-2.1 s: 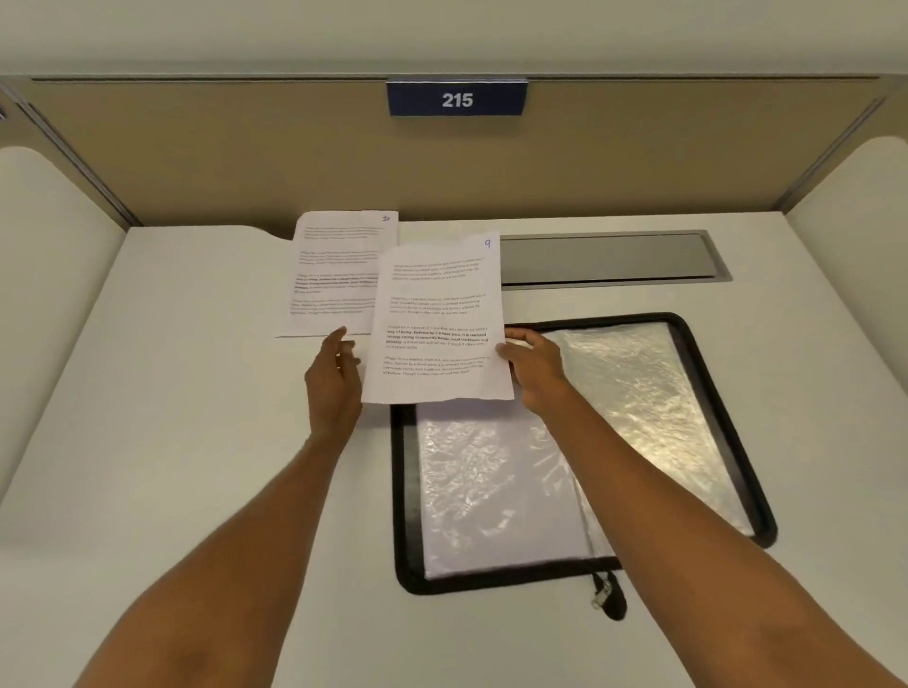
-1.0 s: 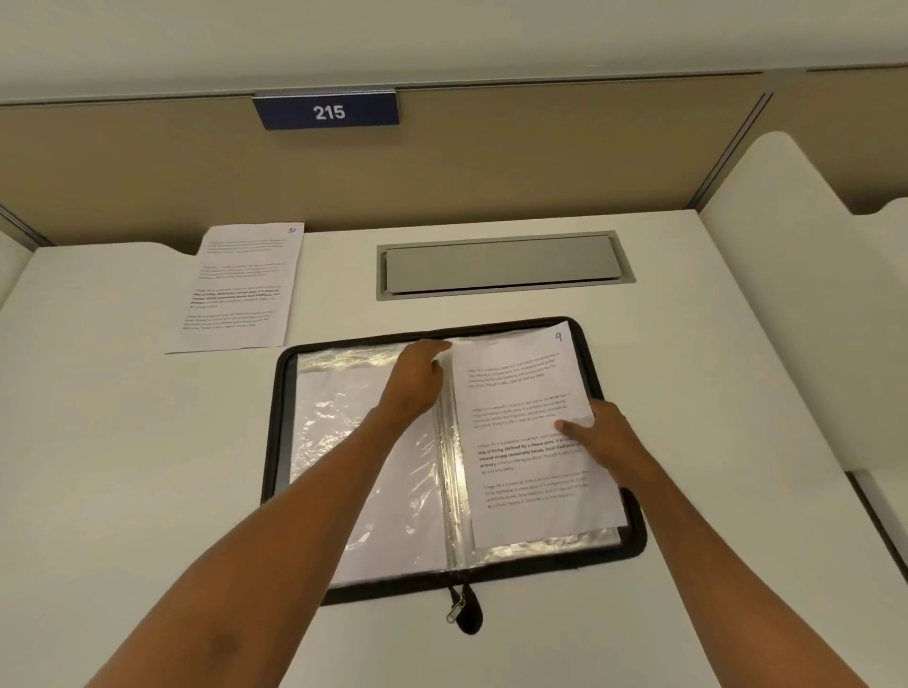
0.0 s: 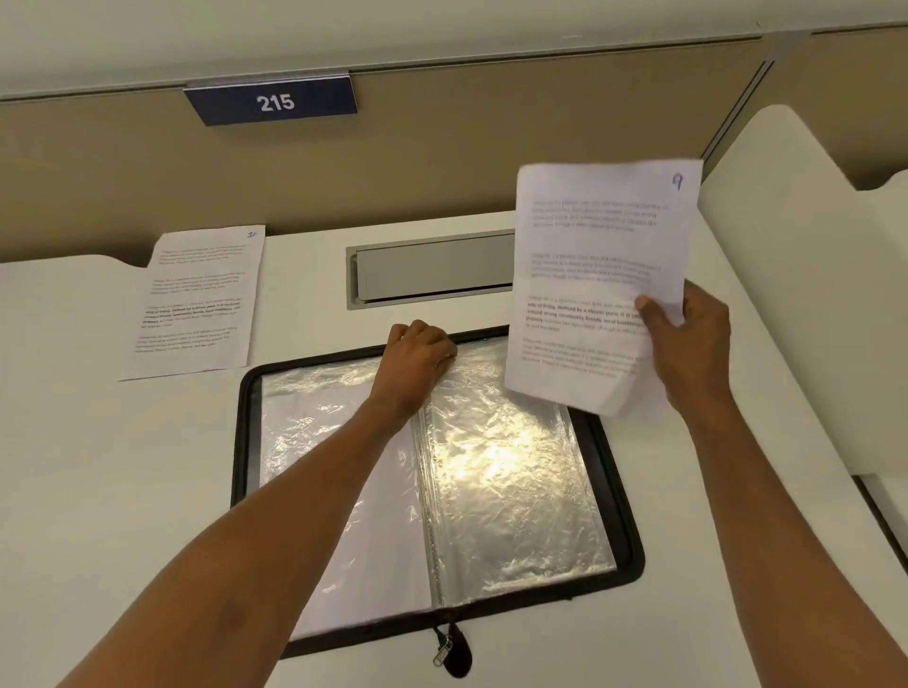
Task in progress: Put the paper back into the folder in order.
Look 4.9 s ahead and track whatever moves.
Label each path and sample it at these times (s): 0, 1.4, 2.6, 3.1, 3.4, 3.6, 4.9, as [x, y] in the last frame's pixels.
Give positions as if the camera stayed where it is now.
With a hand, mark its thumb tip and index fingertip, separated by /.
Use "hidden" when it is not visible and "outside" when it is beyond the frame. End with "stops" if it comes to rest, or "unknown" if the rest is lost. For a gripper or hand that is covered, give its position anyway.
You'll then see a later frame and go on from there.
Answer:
printed sheet numbered 9: [602, 287] [446, 237] [435, 277] [444, 293] [446, 291] [450, 292] [468, 311]
left hand: [448, 358]/[449, 356] [452, 344]/[448, 349] [454, 345]/[452, 348] [520, 354]/[522, 356] [530, 344]/[534, 345] [523, 348]/[524, 348] [524, 333]/[527, 330]
right hand: [640, 301]/[642, 279] [482, 231]/[482, 226] [458, 262]/[461, 256] [485, 287]/[482, 276] [491, 290]/[485, 281] [494, 292]/[489, 282] [512, 327]/[511, 323]

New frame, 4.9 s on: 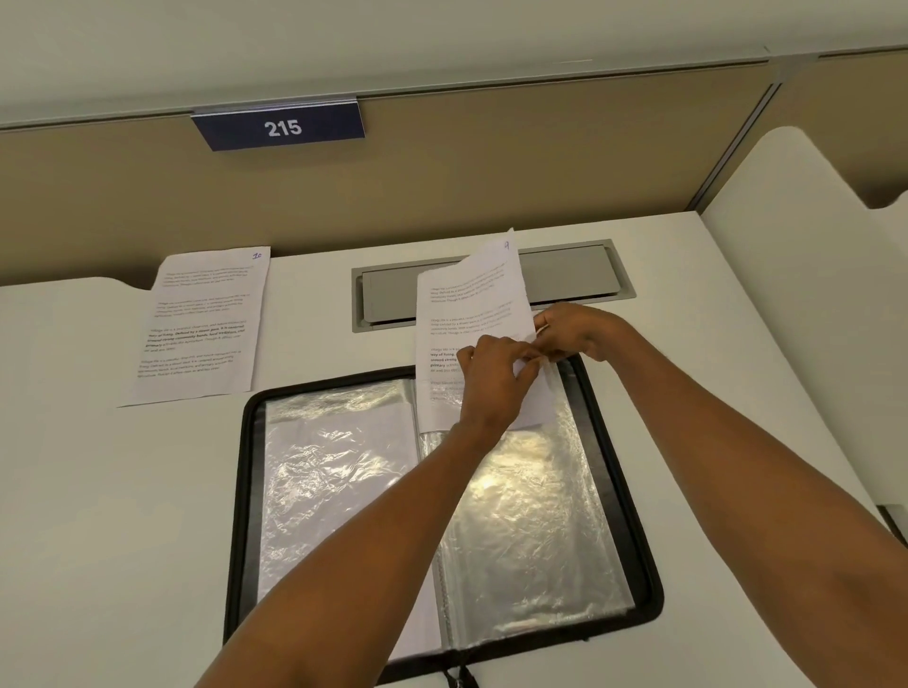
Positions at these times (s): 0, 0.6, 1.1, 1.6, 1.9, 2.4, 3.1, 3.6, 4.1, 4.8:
printed sheet numbered 9: [477, 335] [478, 356] [487, 378] [493, 405] [493, 408] [501, 447] [501, 450] [504, 464] [513, 484] [513, 507]
left hand: [534, 358]/[537, 355] [536, 349]/[538, 345] [535, 353]/[538, 350] [427, 328]/[408, 311] [416, 338]/[413, 328] [439, 379]/[429, 365] [433, 378]/[429, 362] [437, 382]/[432, 367] [444, 377]/[442, 377] [449, 392]/[442, 386]
right hand: [522, 351]/[520, 346] [518, 352]/[511, 338] [512, 345]/[511, 340] [524, 361]/[517, 347] [522, 327]/[521, 321] [529, 384]/[525, 348] [531, 371]/[521, 342] [532, 371]/[528, 356] [534, 365]/[532, 365] [532, 371]/[536, 368]

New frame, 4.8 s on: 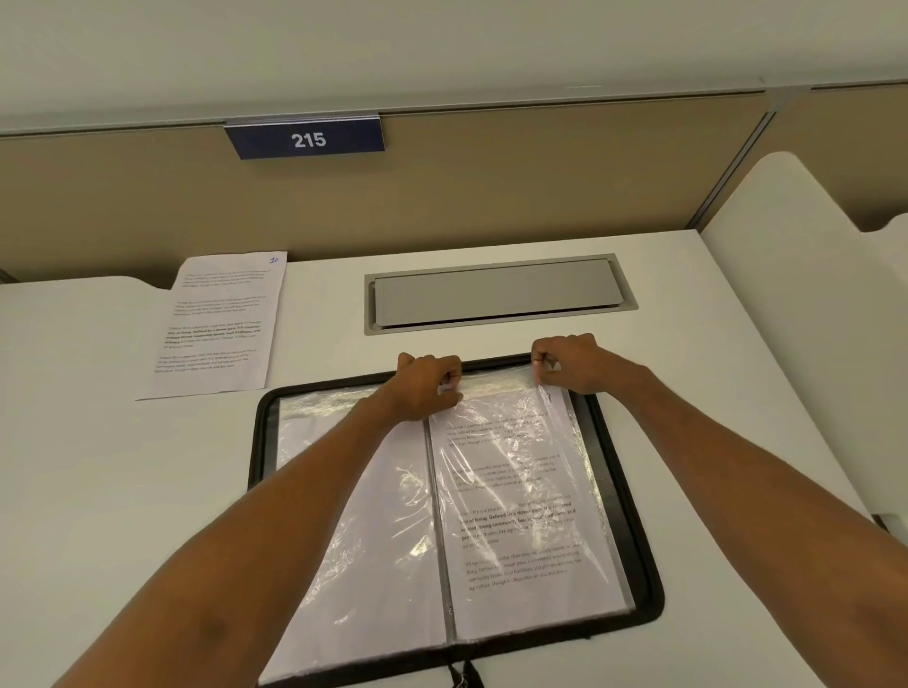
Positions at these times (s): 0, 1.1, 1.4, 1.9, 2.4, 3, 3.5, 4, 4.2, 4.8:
printed sheet numbered 9: [518, 508] [518, 505] [518, 505] [518, 505] [518, 505] [518, 505] [518, 505] [518, 505] [514, 512] [469, 540]
clear plastic folder sleeve: [524, 496] [523, 495] [523, 495] [523, 495] [523, 495] [523, 495] [515, 502] [517, 506] [517, 512] [467, 547]
left hand: [458, 394]/[451, 388] [437, 412]/[447, 385] [442, 412]/[448, 383] [438, 470]/[446, 435] [446, 489]/[447, 451] [473, 561]/[472, 512] [473, 563]/[471, 512] [474, 564]/[472, 513] [474, 564]/[471, 513] [445, 509]/[450, 481]
right hand: [538, 376]/[542, 373] [454, 434]/[460, 395] [546, 417]/[559, 381] [462, 542]/[470, 496] [556, 559]/[576, 513] [599, 578]/[618, 561] [590, 574]/[609, 574] [624, 582]/[624, 577] [626, 586]/[628, 578] [491, 595]/[494, 569]

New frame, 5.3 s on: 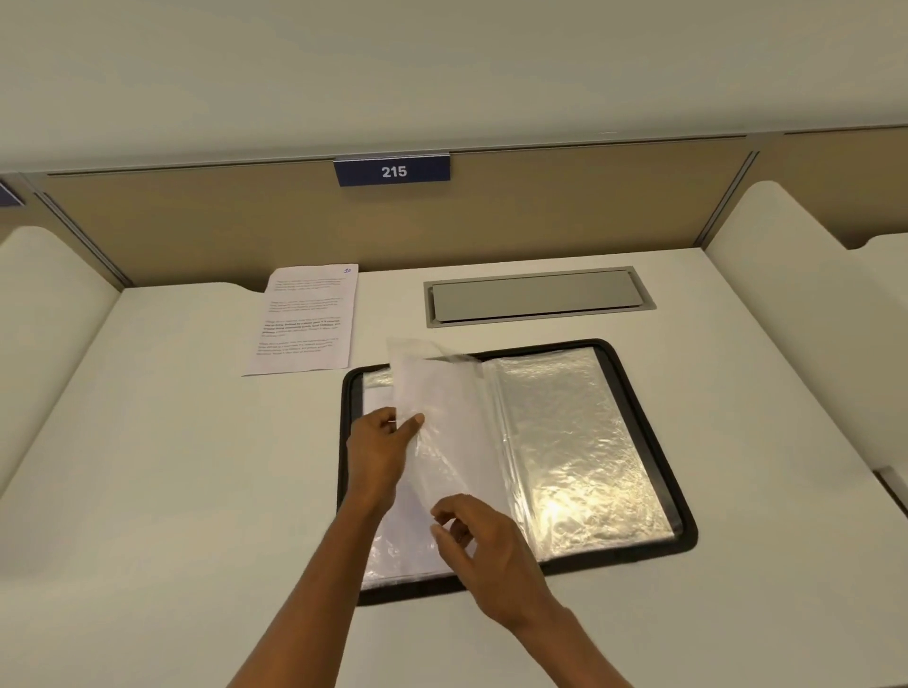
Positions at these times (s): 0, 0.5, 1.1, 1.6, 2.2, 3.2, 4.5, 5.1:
printed sheet numbered 9: [451, 454] [432, 473] [388, 510] stops
printed sheet numbered 10: [305, 319] [305, 319] [305, 319] [305, 319] [305, 319] [306, 317] [364, 407] [481, 488]
clear plastic folder sleeve: [451, 444] [431, 463] [388, 503] stops
left hand: [418, 414]/[416, 432] [400, 417]/[401, 423] [392, 435]/[385, 409] [381, 459]/[375, 423] [344, 452]/[337, 419] [260, 372]/[258, 359] [300, 399]/[311, 404] [420, 454]/[418, 446]
right hand: [435, 526]/[434, 512] [439, 462]/[448, 441] [463, 471]/[469, 431] [433, 486]/[443, 444] [383, 452]/[403, 420] [343, 328]/[340, 331] [409, 440]/[410, 428] [511, 481]/[510, 466]

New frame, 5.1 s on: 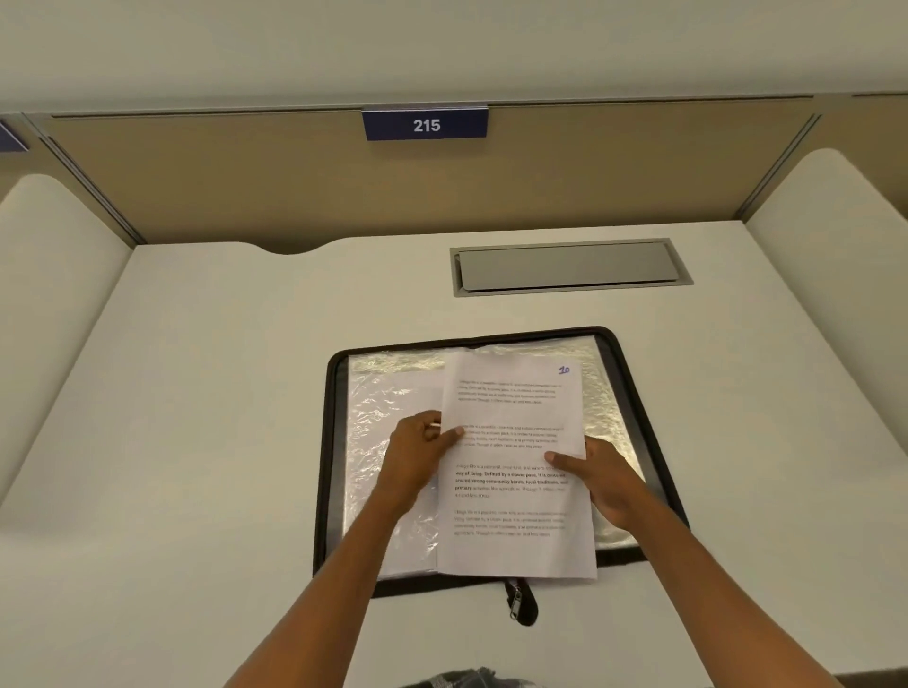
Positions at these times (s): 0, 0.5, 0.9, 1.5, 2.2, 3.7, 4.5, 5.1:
printed sheet numbered 10: [514, 462] [550, 466] [548, 488] [588, 437] [627, 327] [504, 285] [507, 296] [507, 310]
left hand: [455, 428]/[451, 419] [453, 448]/[447, 413] [443, 459]/[439, 424] [494, 368]/[503, 350] [501, 361]/[503, 360] [508, 361]/[508, 357] [509, 354]/[511, 354] [522, 358]/[518, 357]
right hand: [548, 458]/[545, 442] [576, 462]/[575, 447] [577, 482]/[574, 466] [615, 443]/[620, 421] [654, 350]/[657, 333] [538, 282]/[532, 277] [547, 291]/[542, 284] [545, 313]/[539, 307]

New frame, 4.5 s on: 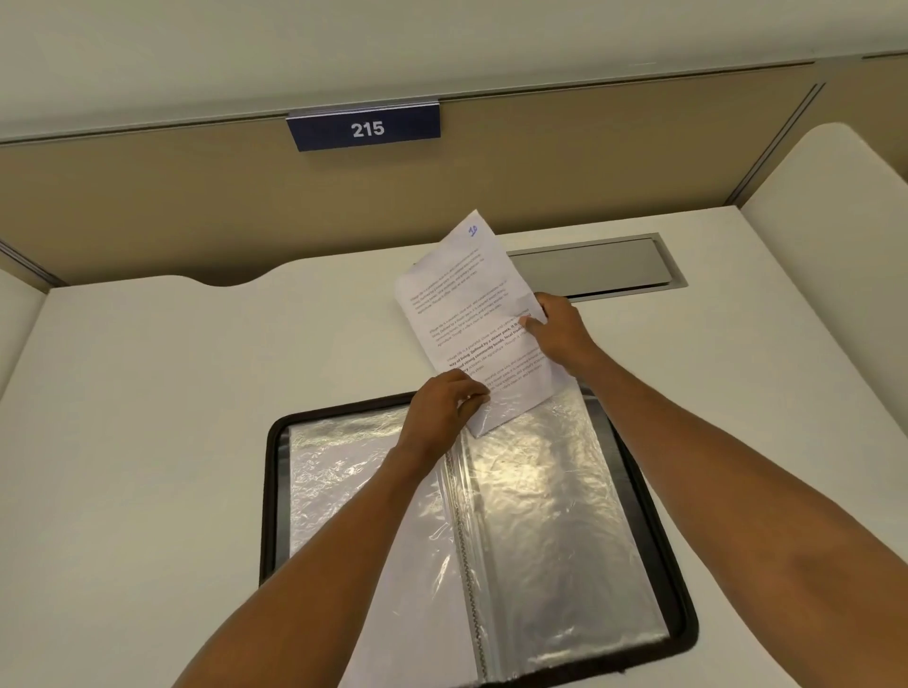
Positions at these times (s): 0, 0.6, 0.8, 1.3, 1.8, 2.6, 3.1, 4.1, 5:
printed sheet numbered 10: [478, 326] [480, 342] [480, 341] [488, 346] [490, 359] [501, 363] [495, 355] [502, 367] [504, 388]
left hand: [485, 396]/[487, 394] [500, 398]/[496, 394] [542, 400]/[535, 403] [562, 402]/[558, 407] [571, 401]/[572, 399] [572, 390]/[574, 393] [560, 383]/[567, 387] [568, 382]/[570, 380] [449, 376]/[443, 360]
right hand: [525, 317]/[519, 307] [524, 341]/[517, 332] [530, 344]/[520, 336] [550, 358]/[557, 360] [550, 387]/[564, 376] [564, 396]/[566, 389] [559, 381]/[554, 376] [547, 361]/[547, 356] [554, 374]/[552, 364]

